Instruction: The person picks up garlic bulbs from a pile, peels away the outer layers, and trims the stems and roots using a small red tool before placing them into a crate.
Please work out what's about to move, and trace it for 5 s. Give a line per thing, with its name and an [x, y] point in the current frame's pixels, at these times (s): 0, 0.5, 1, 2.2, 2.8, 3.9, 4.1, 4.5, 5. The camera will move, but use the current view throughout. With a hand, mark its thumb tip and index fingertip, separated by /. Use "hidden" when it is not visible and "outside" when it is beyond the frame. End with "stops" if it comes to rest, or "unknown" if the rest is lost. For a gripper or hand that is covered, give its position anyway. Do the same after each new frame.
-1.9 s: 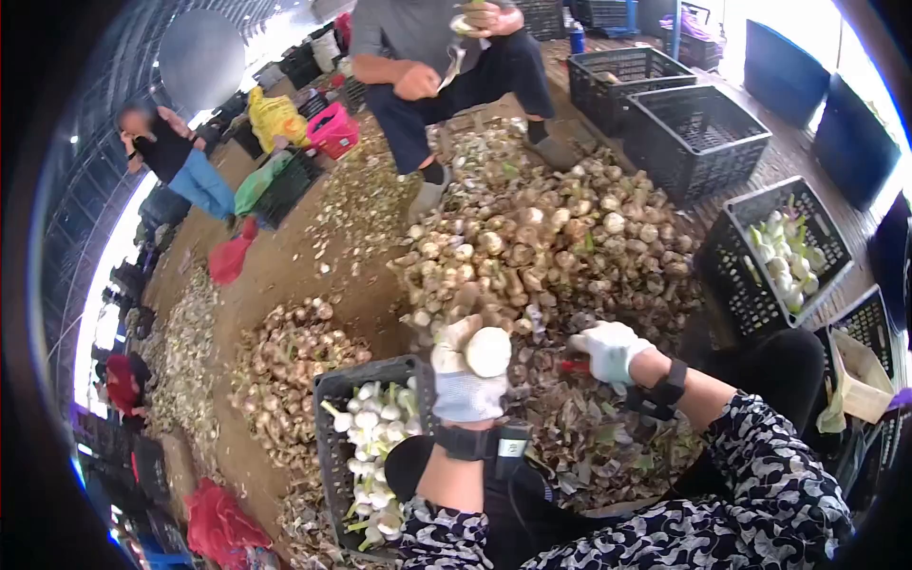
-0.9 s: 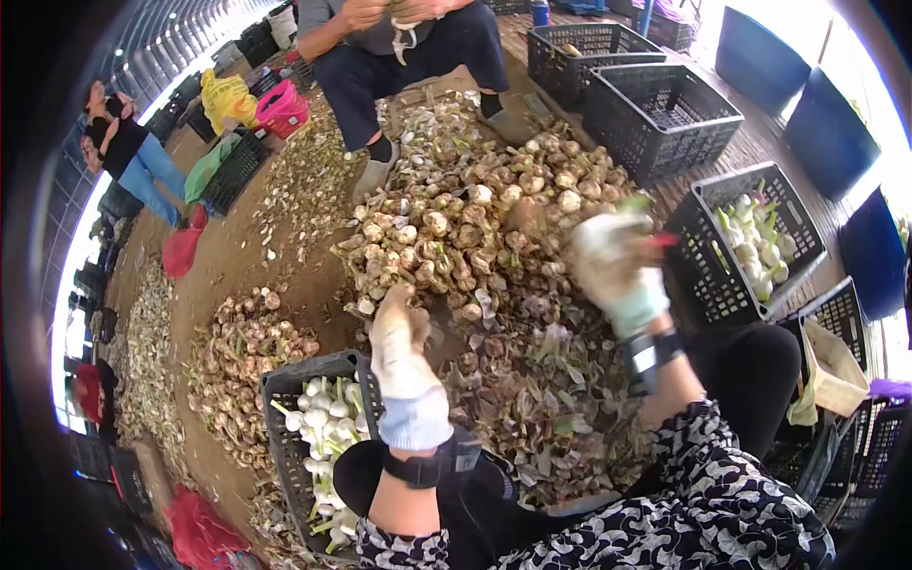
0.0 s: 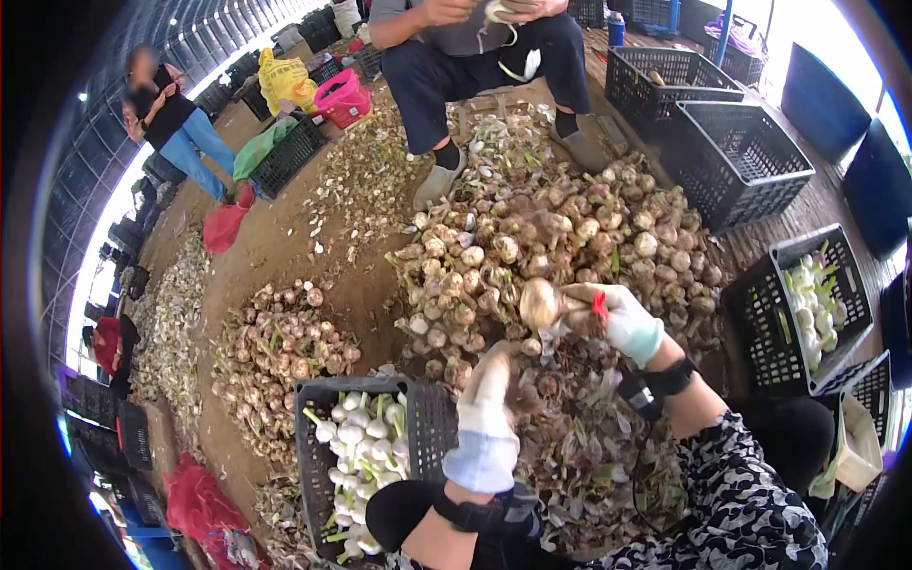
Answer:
small red-handled knife: [598, 305] [668, 345] [615, 379] [635, 373] [604, 392] [614, 399] [626, 383] [641, 383] [669, 366]
garlic bulb with thick stem: [540, 304] [537, 382] [542, 394] [555, 393] [549, 391] [563, 407] [560, 398] [565, 398] [573, 399]
left hand: [494, 357]/[509, 344] [547, 398]/[531, 353] [563, 410]/[526, 357] [570, 405]/[543, 364] [537, 398]/[532, 362] [538, 380]/[540, 359] [574, 408]/[546, 350] [585, 413]/[556, 355] [598, 420]/[564, 359]
right hand: [574, 317]/[559, 297] [633, 336]/[605, 346] [579, 384]/[565, 362] [588, 378]/[577, 371] [584, 398]/[572, 383] [574, 396]/[566, 384] [585, 388]/[573, 376] [594, 381]/[582, 366] [609, 389]/[600, 380]

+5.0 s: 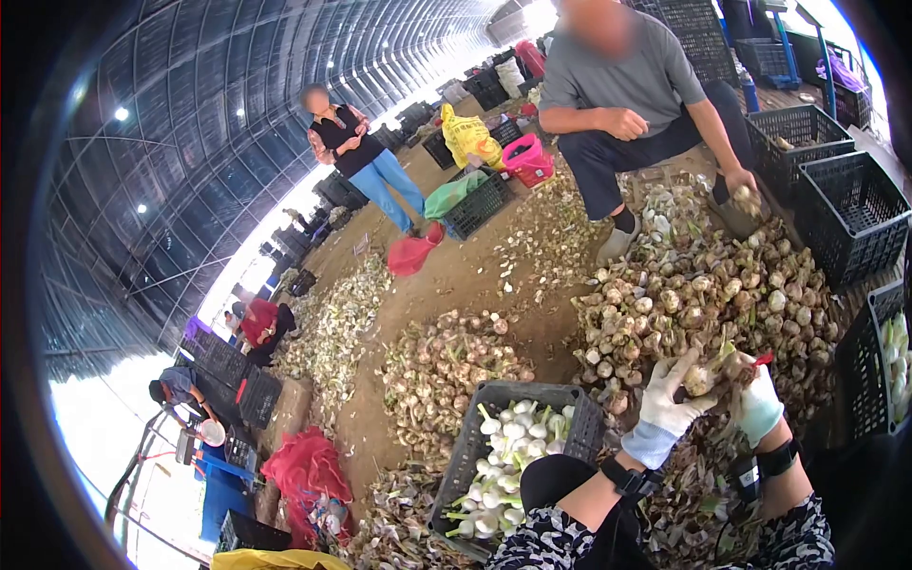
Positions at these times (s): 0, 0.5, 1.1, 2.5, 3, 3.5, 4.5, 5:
small red-handled knife: [761, 361] [741, 369] [744, 349] [769, 393] [789, 362] [804, 355] [772, 356] [760, 366]
garlic bulb with thick stem: [700, 379] [694, 382] [682, 393] [713, 448] [751, 382] [747, 367] [741, 373] [737, 379]
left hand: [714, 400]/[696, 348] [704, 401]/[690, 352] [696, 379]/[696, 358] [734, 423]/[741, 412] [755, 388]/[750, 355] [750, 387]/[734, 345] [750, 394]/[743, 352] [746, 392]/[734, 357]
right hand: [722, 372]/[718, 369] [714, 370]/[710, 370] [711, 353]/[698, 341] [717, 428]/[712, 413] [766, 358]/[760, 359] [777, 348]/[769, 361] [754, 361]/[751, 361] [759, 373]/[750, 362]

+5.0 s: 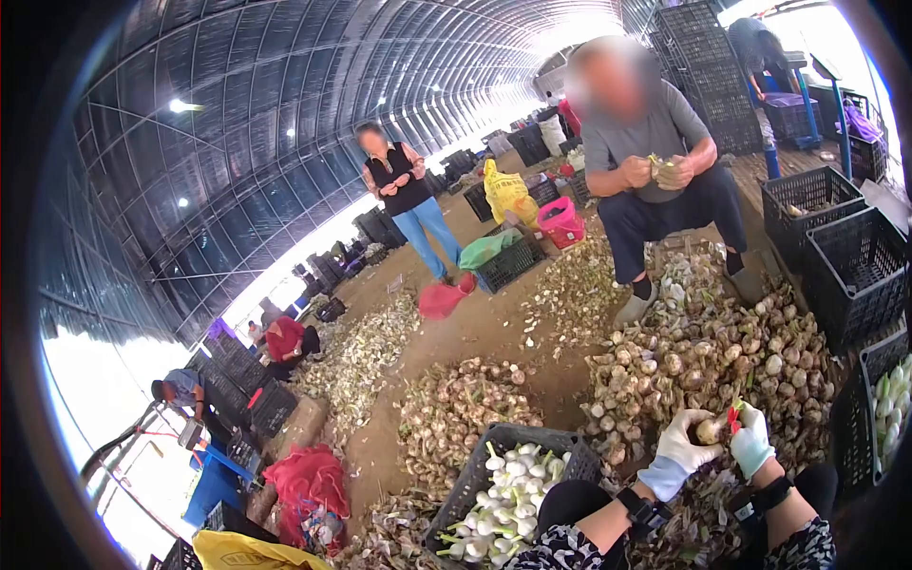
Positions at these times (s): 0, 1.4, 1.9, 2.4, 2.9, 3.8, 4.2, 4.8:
small red-handled knife: [734, 419] [753, 432] [824, 382] [755, 427] [752, 440] [755, 413] [750, 418] [706, 468]
garlic bulb with thick stem: [710, 429] [702, 434] [702, 451] [707, 450] [707, 443] [691, 445] [684, 449] [684, 449]
left hand: [717, 440]/[707, 409] [721, 442]/[712, 418] [714, 453]/[729, 427] [717, 457]/[723, 420] [714, 448]/[714, 417] [688, 419]/[698, 408] [686, 425]/[693, 414] [680, 414]/[695, 423]
right hand: [733, 426]/[724, 415] [735, 441]/[730, 437] [803, 383]/[794, 370] [734, 431]/[741, 438] [740, 436]/[743, 430] [728, 433]/[725, 432] [723, 427]/[711, 426] [705, 460]/[705, 443]

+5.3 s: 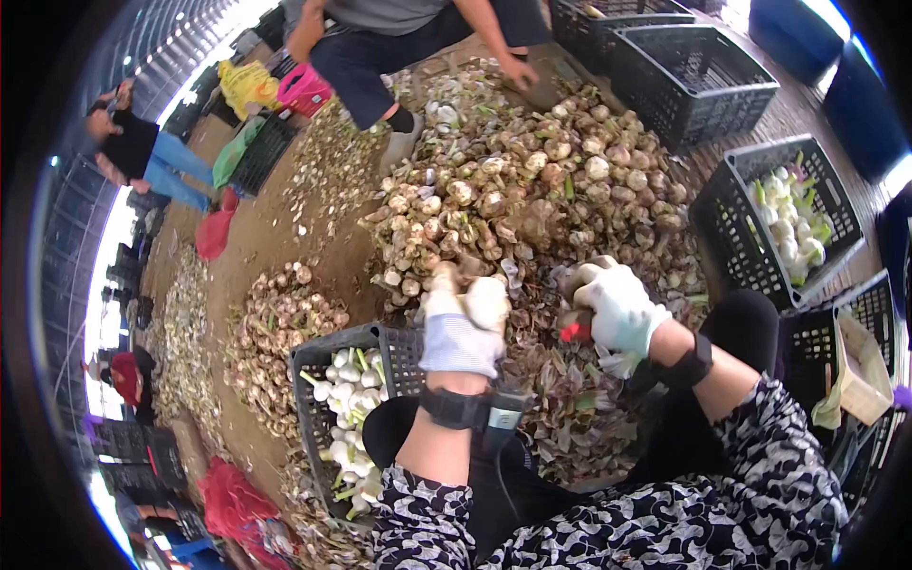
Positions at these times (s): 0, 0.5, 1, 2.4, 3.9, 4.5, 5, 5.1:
small red-handled knife: [573, 332] [548, 344] [416, 259] [635, 250] [608, 259] [680, 196] [607, 282] [625, 262]
garlic bulb with thick stem: [486, 302] [332, 362] [333, 345] hidden hidden hidden hidden hidden
small garlic bulb with thin stem: hidden hidden hidden [565, 261] [562, 299] [591, 310] [562, 289] [567, 289]
left hand: [445, 262]/[478, 259] [334, 332]/[294, 326] [405, 313]/[384, 298] [592, 287]/[551, 234] [551, 283]/[551, 251] [588, 325]/[601, 276] [566, 301]/[551, 253] [569, 303]/[559, 257]
right hand: [586, 312]/[578, 304] [565, 343]/[560, 337] [427, 254]/[429, 251] [595, 241]/[590, 255] [600, 262]/[590, 256] [648, 212]/[642, 206] [603, 287]/[599, 277] [592, 264]/[590, 264]

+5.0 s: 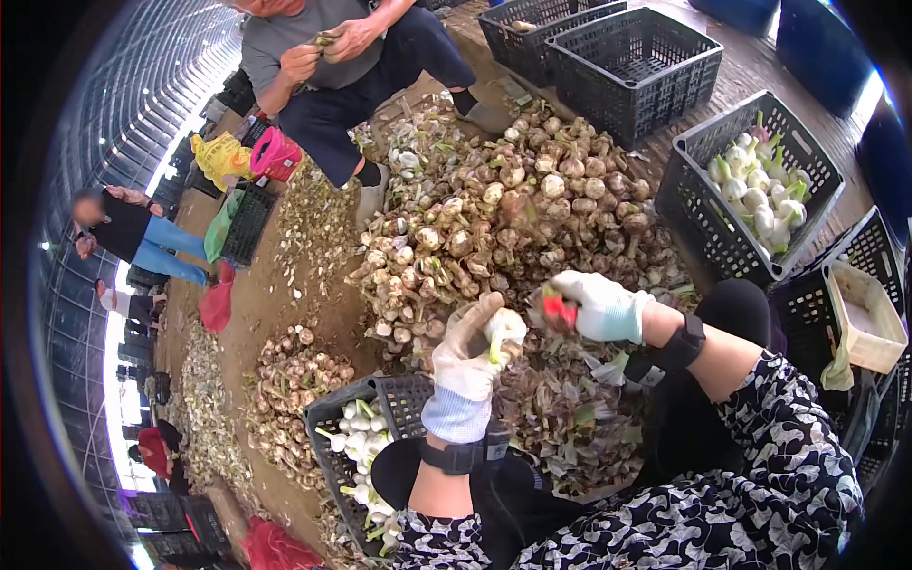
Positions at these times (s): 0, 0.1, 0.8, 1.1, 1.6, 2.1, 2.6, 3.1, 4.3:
small red-handled knife: [557, 309] [566, 290] [571, 272] [570, 263] [550, 303] [552, 273] [523, 361] [520, 361] [419, 315]
small garlic bulb with thin stem: [506, 329] [511, 329] [510, 327] [510, 328] [515, 332] [468, 328] [481, 361] [499, 356] hidden
left hand: [509, 341]/[491, 297] [514, 342]/[499, 300] [517, 341]/[498, 300] [517, 339]/[490, 301] [518, 344]/[494, 303] [440, 311]/[456, 293] [479, 353]/[477, 328] [506, 352]/[502, 333] [388, 352]/[365, 344]
right hand: [553, 316]/[550, 305] [530, 301]/[536, 297] [538, 292]/[543, 299] [541, 294]/[550, 300] [544, 306]/[545, 295] [552, 288]/[549, 286] [498, 387]/[480, 351] [504, 373]/[501, 367] [399, 328]/[395, 299]

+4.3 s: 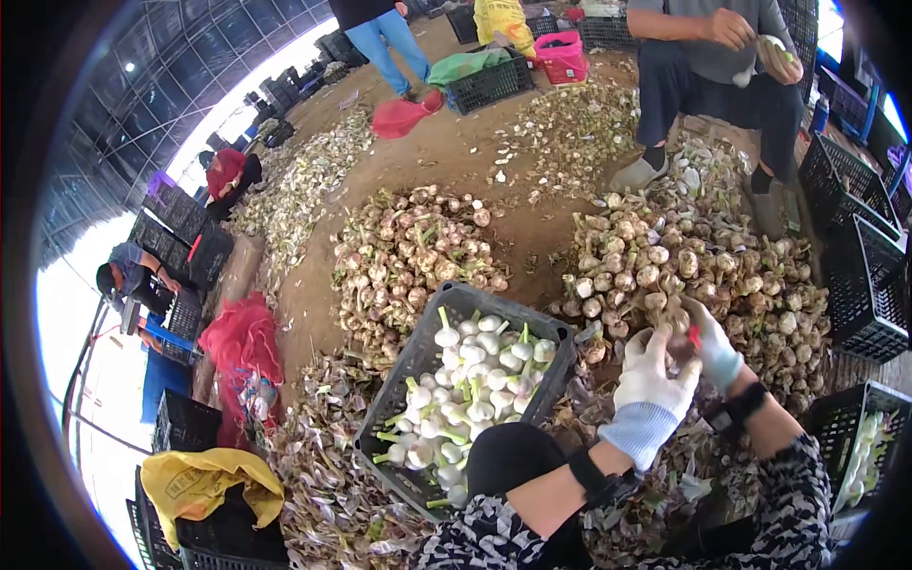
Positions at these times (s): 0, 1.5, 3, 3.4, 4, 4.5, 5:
small red-handled knife: [694, 338] [816, 417] [838, 413] [838, 404] [801, 429] stops
garlic bulb with green stem: [665, 316] [780, 411] [794, 415] [785, 410] [764, 427] [769, 431] [778, 428]
left hand: [697, 361]/[666, 326] [776, 432]/[779, 380] [789, 408]/[787, 386] [788, 420]/[783, 394] [758, 445]/[772, 401] [773, 450]/[770, 420] [782, 444]/[784, 414]
right hand: [676, 333]/[678, 301] [808, 410]/[801, 399] [825, 419]/[813, 413] [835, 393]/[828, 397] [781, 434]/[785, 412] [795, 422]/[787, 426] [794, 429]/[790, 422]

